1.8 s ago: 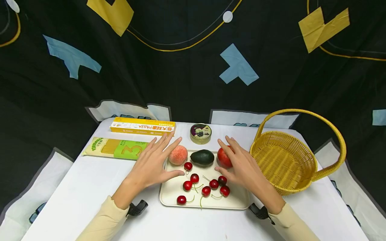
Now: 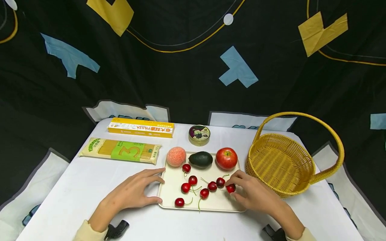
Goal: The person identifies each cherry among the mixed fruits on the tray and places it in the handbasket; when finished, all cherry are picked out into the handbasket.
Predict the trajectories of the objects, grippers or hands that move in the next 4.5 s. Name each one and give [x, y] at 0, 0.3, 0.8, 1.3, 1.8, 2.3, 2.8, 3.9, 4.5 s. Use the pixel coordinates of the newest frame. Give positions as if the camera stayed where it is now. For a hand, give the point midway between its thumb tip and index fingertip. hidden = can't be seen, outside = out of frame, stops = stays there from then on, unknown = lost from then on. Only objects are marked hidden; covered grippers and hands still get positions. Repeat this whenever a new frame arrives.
red cherry: [230, 188] [240, 175] [256, 161] [265, 157] [268, 156] [267, 157] [265, 158] stops
right hand: [224, 190] [233, 177] [249, 162] [257, 158] [260, 156] [259, 157] [258, 158] [247, 150] [231, 167]

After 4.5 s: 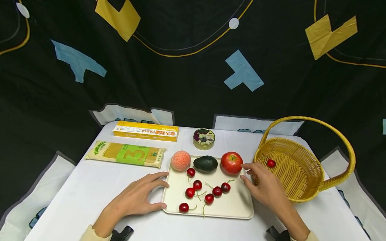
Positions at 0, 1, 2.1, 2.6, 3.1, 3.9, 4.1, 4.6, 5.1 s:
dark red cherry: [226, 187] [226, 188] [231, 184] [236, 184] [245, 175] [268, 163] [269, 163] [268, 164] [268, 166]
right hand: [236, 171] [221, 188] [225, 185] [230, 185] [239, 177] [262, 166] stops

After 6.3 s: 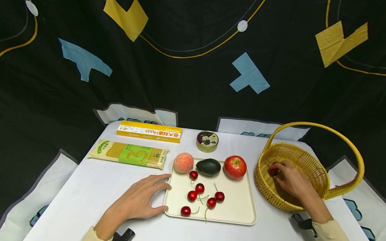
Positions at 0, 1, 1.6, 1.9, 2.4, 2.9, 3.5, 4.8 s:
red cherry: [220, 197] [220, 197] [220, 197] [220, 197] [220, 197] [220, 198] [224, 199] [268, 170]
right hand: [266, 173] [254, 172] [235, 183] [227, 189] [215, 196] [214, 199] [217, 200] [261, 171]

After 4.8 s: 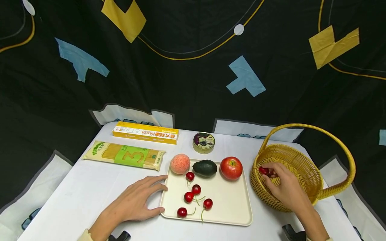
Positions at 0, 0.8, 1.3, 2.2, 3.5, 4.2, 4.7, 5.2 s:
red cherry: [207, 204] [207, 204] [207, 204] [207, 204] [207, 204] [208, 204] [210, 205] [220, 199]
right hand: [257, 172] [263, 173] [261, 176] [258, 174] [214, 192] [204, 206] [206, 206] [214, 201]

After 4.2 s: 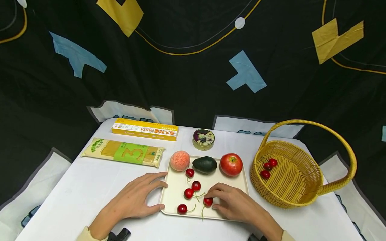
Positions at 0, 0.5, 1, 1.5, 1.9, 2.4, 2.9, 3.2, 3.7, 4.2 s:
red cherry: [208, 201] [210, 202] [220, 196] [236, 182] [247, 174] [262, 170] [268, 172] [268, 173] [265, 175] [264, 176]
right hand: [204, 203] [206, 203] [214, 198] [229, 185] [241, 175] [255, 170] [262, 171] [262, 172] [259, 176] [257, 176]

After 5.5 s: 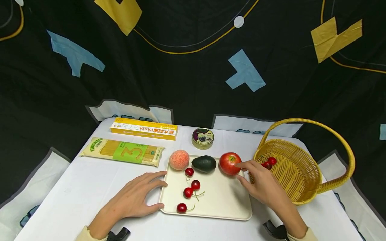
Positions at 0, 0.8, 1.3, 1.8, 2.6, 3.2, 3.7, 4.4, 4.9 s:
red cherry: [195, 185] [195, 185] [197, 186] [205, 183] [232, 175] [260, 164] [275, 165] [276, 167] [277, 168]
right hand: [231, 172] [197, 182] [191, 186] [199, 183] [226, 176] [254, 165] [269, 165] stops

